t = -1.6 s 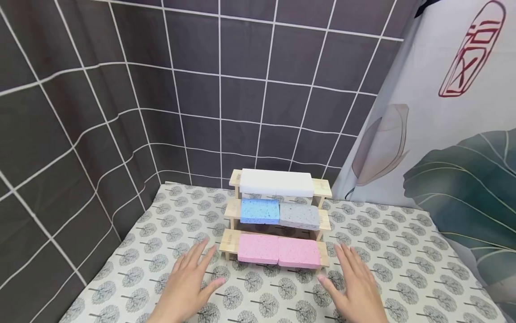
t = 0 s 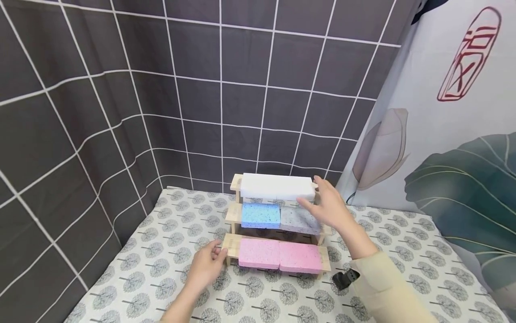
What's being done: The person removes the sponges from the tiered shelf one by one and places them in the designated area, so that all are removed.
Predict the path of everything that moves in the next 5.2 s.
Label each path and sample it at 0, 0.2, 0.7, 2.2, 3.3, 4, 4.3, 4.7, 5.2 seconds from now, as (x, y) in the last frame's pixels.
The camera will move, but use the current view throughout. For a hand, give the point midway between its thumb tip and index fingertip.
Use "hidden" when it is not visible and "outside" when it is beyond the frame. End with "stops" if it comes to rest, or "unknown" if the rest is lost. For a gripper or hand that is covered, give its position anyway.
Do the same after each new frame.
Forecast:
white sponge: (296, 188) (296, 188) (294, 187) (357, 195) (341, 238) stops
right hand: (312, 187) (308, 184) (302, 186) (364, 198) (348, 240) (345, 195) (312, 185) (286, 186) (274, 184)

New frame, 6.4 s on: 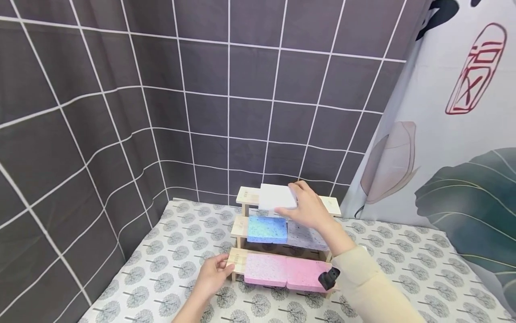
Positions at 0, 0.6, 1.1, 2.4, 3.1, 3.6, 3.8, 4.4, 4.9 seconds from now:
white sponge: (277, 197) (290, 200) (297, 202) (339, 204) (369, 210) (381, 226) (384, 234) (392, 250) (398, 253)
right hand: (286, 197) (297, 199) (306, 201) (347, 205) (377, 213) (389, 229) (392, 236) (402, 253) (408, 256)

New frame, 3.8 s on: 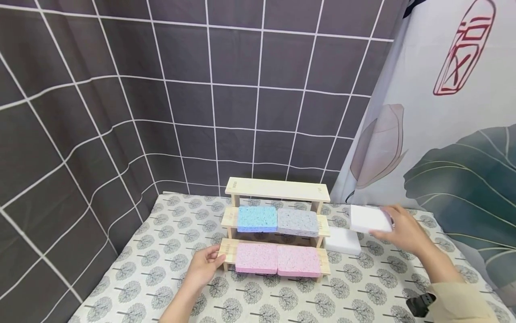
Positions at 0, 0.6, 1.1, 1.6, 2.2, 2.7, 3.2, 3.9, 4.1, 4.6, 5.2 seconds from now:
white sponge: (371, 220) (379, 234) (384, 237) (380, 244) stops
gray speckled sponge: (298, 223) (298, 223) (298, 223) (298, 223) (298, 223) (298, 223) (298, 223) (297, 222) (298, 221) (309, 224) (333, 231)
right hand: (380, 221) (391, 237) (396, 240) (392, 248) (382, 222) (359, 209) (333, 212) (307, 221) (307, 222) (319, 223) (343, 233)

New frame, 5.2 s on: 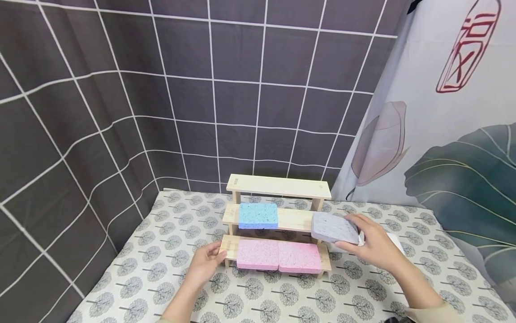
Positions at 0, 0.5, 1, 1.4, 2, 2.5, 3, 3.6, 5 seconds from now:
gray speckled sponge: (335, 229) (358, 241) (354, 266) (353, 268) (345, 273) stops
right hand: (344, 231) (369, 247) (366, 274) (366, 273) (347, 236) (317, 224) (301, 219) (290, 216) (271, 215)

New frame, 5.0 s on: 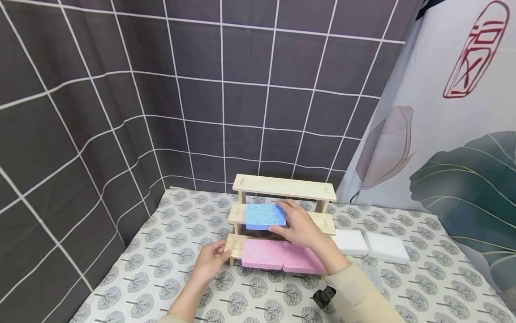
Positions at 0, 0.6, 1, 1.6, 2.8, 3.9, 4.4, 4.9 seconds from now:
blue sponge: (265, 216) (278, 221) (294, 228) (317, 236) (363, 252) (407, 274) (411, 285) (410, 284)
right hand: (276, 215) (289, 221) (305, 228) (329, 238) (375, 258) (419, 279) (420, 289) (417, 287)

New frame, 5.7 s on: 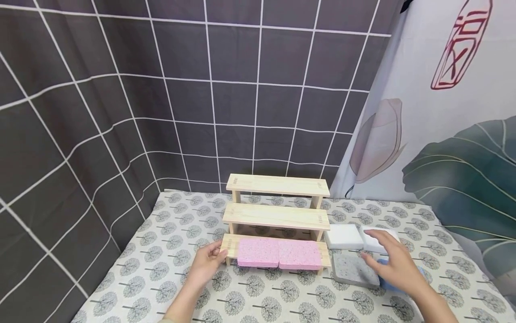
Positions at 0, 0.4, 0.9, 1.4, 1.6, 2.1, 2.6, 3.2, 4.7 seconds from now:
pink sponge: (300, 254) (300, 254) (300, 254) (300, 254) (300, 254) (303, 255) (318, 258) (339, 267) (362, 307)
right hand: (368, 245) (347, 243) (322, 248) (309, 253) (310, 255) (313, 257) (330, 260) (350, 271) (371, 306)

